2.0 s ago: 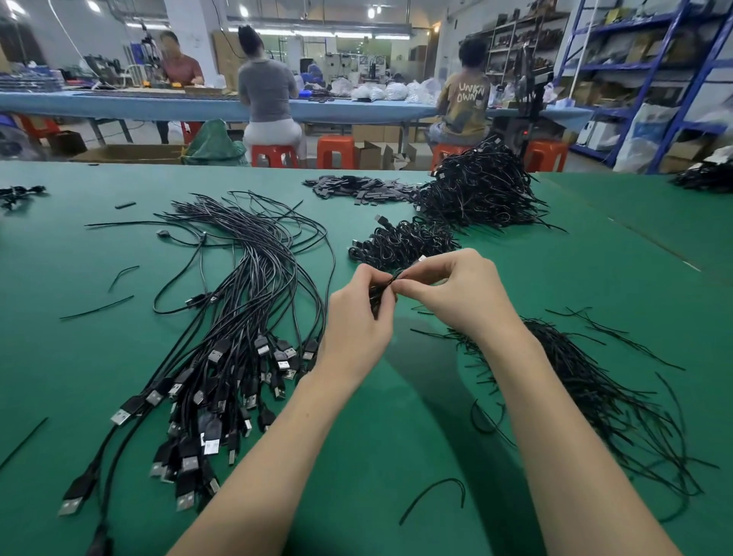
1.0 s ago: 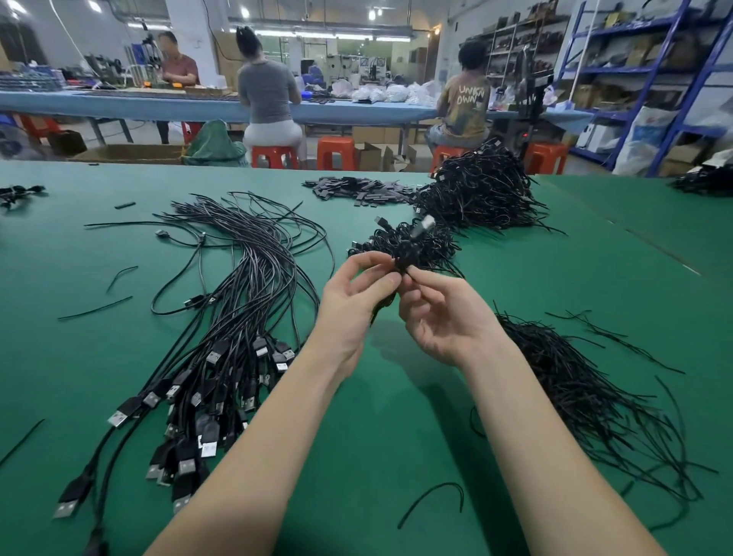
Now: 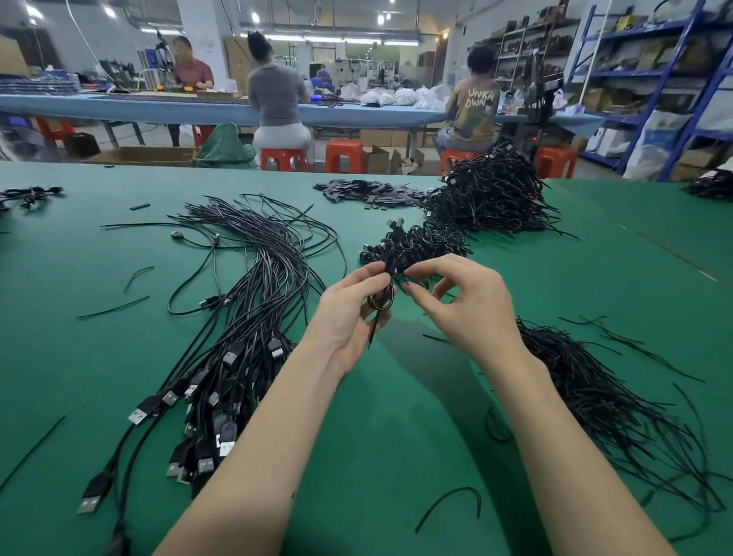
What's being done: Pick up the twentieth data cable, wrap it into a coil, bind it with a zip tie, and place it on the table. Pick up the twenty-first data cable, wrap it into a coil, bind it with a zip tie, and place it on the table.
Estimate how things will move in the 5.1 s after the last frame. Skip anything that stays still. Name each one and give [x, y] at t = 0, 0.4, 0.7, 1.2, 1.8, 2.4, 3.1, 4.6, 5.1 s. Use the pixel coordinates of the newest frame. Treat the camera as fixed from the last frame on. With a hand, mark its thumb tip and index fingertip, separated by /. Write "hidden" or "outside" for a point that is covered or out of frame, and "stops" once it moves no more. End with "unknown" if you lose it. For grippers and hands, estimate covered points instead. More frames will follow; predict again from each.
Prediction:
black USB data cable: [385, 289] [386, 291] [380, 296] [381, 295] [379, 295] [385, 304] [396, 245] hidden hidden
black twist tie: [397, 279] [398, 286] [391, 283] [391, 284] [388, 284] [392, 298] hidden hidden hidden
left hand: [391, 280]/[387, 267] [393, 284]/[391, 269] [389, 283]/[385, 270] [393, 284]/[389, 270] [386, 289]/[382, 276] [390, 301]/[387, 289] [390, 242]/[386, 246] unknown
right hand: [407, 285]/[406, 276] [401, 287]/[401, 291] [398, 290]/[404, 282] [399, 291]/[400, 292] [397, 292]/[404, 275] [401, 299]/[398, 307] [398, 309]/[393, 330] [324, 318]/[317, 313] unknown

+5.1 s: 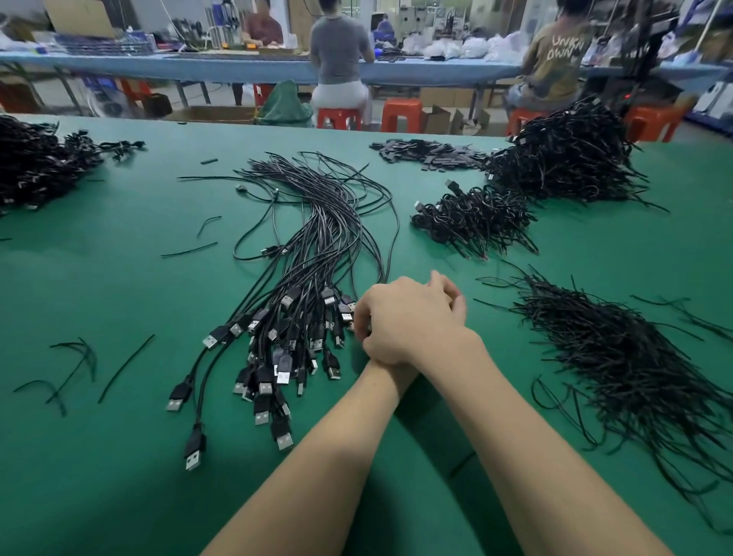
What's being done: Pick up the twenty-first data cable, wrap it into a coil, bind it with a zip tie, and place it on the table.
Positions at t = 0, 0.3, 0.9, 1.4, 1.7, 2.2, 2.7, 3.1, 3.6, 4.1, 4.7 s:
black USB data cable: hidden [389, 266] [491, 253] [446, 268] [414, 266] [412, 249] [433, 261] [418, 269] [407, 243] [408, 258] [410, 246]

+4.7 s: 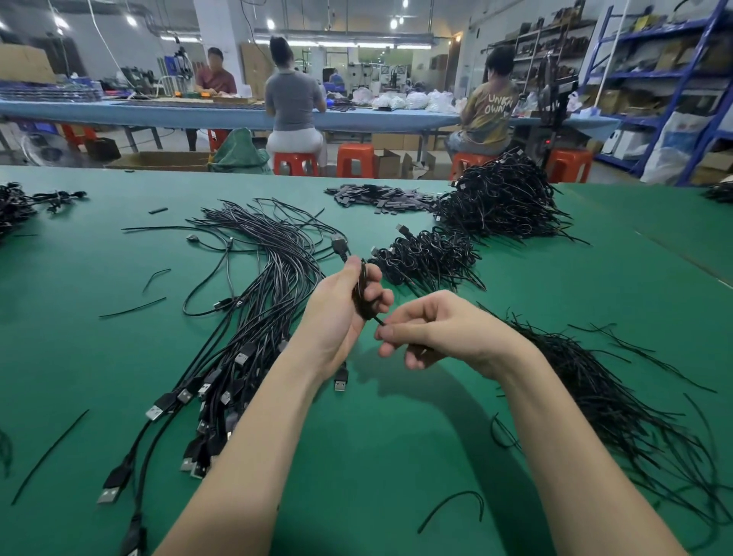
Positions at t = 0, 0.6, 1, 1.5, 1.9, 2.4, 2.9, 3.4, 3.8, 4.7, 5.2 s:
black USB data cable: [363, 296] [392, 291] [399, 298] [392, 293] [424, 299] [397, 308] [400, 304] [392, 304] [390, 305] [436, 345] [433, 330]
black twist tie: hidden hidden hidden hidden [452, 339] [453, 339] [397, 303] [392, 309] [403, 309] [427, 336] [423, 322]
left hand: [354, 256]/[378, 276] [389, 269]/[398, 300] [384, 273]/[390, 306] [389, 293]/[407, 297] [408, 294]/[410, 295] [387, 309]/[387, 308] [389, 303]/[390, 311] [376, 297]/[378, 309] [378, 291]/[378, 301] [427, 338]/[419, 344] [422, 324]/[411, 332]
right hand: [381, 333]/[380, 340] [399, 282]/[395, 290] [408, 279]/[401, 290] [396, 283]/[388, 278] [414, 279]/[415, 291] [460, 333]/[456, 336] [404, 299]/[399, 301] [397, 306]/[395, 297] [411, 323]/[404, 307] [451, 292]/[450, 281] [435, 313]/[425, 321]

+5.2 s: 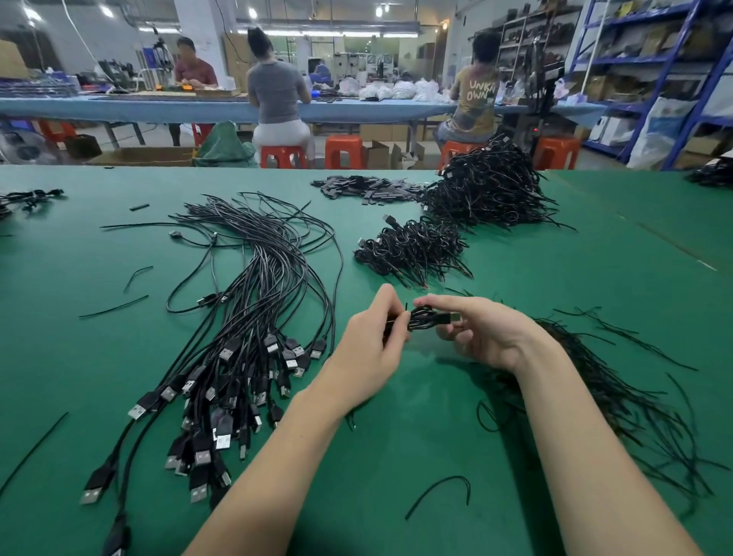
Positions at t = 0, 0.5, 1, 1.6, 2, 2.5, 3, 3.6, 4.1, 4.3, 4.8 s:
black USB data cable: [419, 319] [423, 326] [392, 312] [380, 315] [377, 308] [382, 308] [382, 309] [380, 301] [371, 288] [366, 291] [372, 294]
black twist tie: [408, 311] [416, 314] [383, 306] [376, 297] [374, 292] [384, 301] [385, 303] [383, 293] [377, 282] [373, 291] [376, 283]
left hand: [408, 313]/[397, 322] [414, 319]/[405, 326] [381, 308]/[376, 319] [371, 291]/[370, 307] [370, 287]/[369, 301] [378, 305]/[381, 299] [379, 302]/[383, 301] [383, 297]/[386, 280] [377, 281]/[378, 267] [375, 280]/[373, 273] [379, 286]/[382, 274]
right hand: [421, 302]/[412, 311] [416, 306]/[415, 306] [392, 300]/[390, 301] [385, 299]/[378, 297] [383, 292]/[378, 293] [395, 302]/[390, 301] [393, 304]/[388, 300] [388, 290]/[391, 297] [393, 283]/[398, 268] [379, 292]/[384, 282] [383, 278]/[386, 283]

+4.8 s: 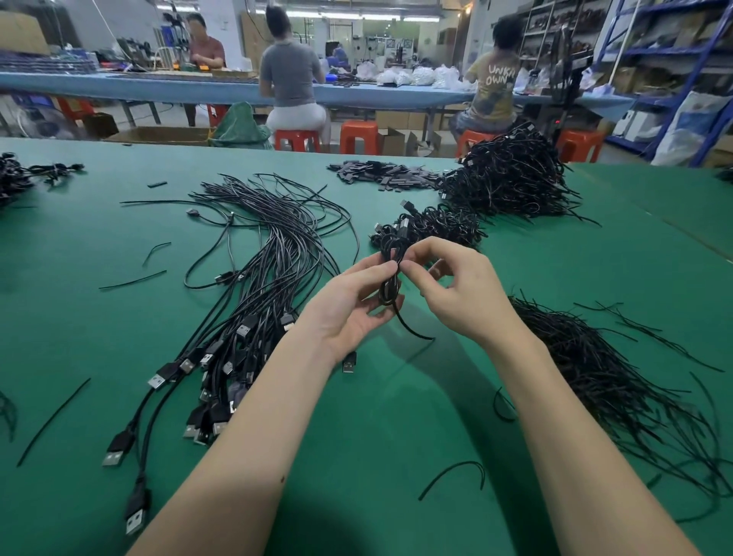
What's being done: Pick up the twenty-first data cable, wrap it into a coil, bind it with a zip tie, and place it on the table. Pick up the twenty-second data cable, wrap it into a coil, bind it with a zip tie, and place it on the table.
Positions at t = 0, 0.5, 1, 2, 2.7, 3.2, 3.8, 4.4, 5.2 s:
black USB data cable: [392, 277] [386, 272] [389, 272] [382, 269] [389, 278] [364, 254] [410, 239] hidden hidden
black USB data cable: [349, 359] [349, 359] [349, 359] [349, 359] [349, 359] [349, 359] [349, 359] [354, 321] [425, 304]
black twist tie: [399, 265] [396, 262] [398, 264] [392, 259] [398, 271] [365, 252] hidden hidden hidden
left hand: [399, 270]/[403, 257] [396, 265]/[396, 252] [394, 264]/[392, 253] [390, 261]/[390, 264] [392, 269]/[383, 267] [363, 246]/[352, 252] [405, 234]/[406, 231] [372, 260]/[384, 277] [416, 249]/[438, 287]
right hand: [403, 262]/[406, 267] [401, 261]/[406, 261] [397, 266]/[404, 275] [402, 262]/[402, 254] [403, 267]/[399, 284] [380, 281]/[378, 325] [380, 285]/[375, 327] [369, 316]/[354, 316] [413, 241]/[416, 244]

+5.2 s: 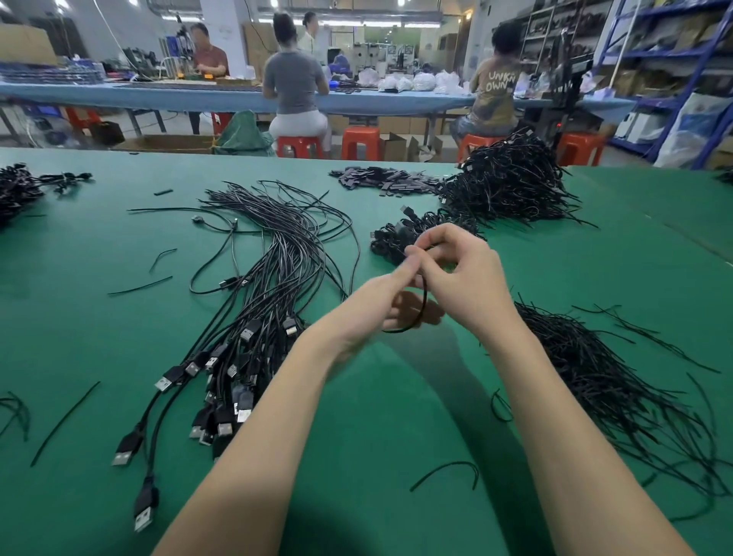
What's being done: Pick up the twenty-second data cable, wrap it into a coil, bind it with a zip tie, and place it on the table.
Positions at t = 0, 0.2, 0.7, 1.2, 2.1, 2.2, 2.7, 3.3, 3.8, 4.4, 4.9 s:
black USB data cable: [419, 307] [401, 304] [395, 311] [395, 313] [374, 284] [390, 304] [379, 257] [355, 278] [372, 278] [394, 286] [398, 279]
left hand: [414, 254]/[436, 291] [409, 258]/[424, 288] [353, 245]/[362, 256] [405, 256]/[417, 276] [375, 233]/[414, 236] [410, 264]/[447, 287] [360, 232]/[396, 230] [358, 234]/[394, 241] [370, 250]/[403, 258] [388, 262]/[395, 275] [399, 268]/[419, 269]
right hand: [412, 246]/[415, 250] [430, 247]/[403, 255] [396, 306]/[379, 313] [443, 282]/[444, 287] [414, 301]/[422, 306] [427, 287]/[439, 286] [384, 306]/[372, 330] [426, 289]/[436, 296] [385, 310]/[376, 308] [410, 278]/[409, 273] [413, 265]/[411, 256]

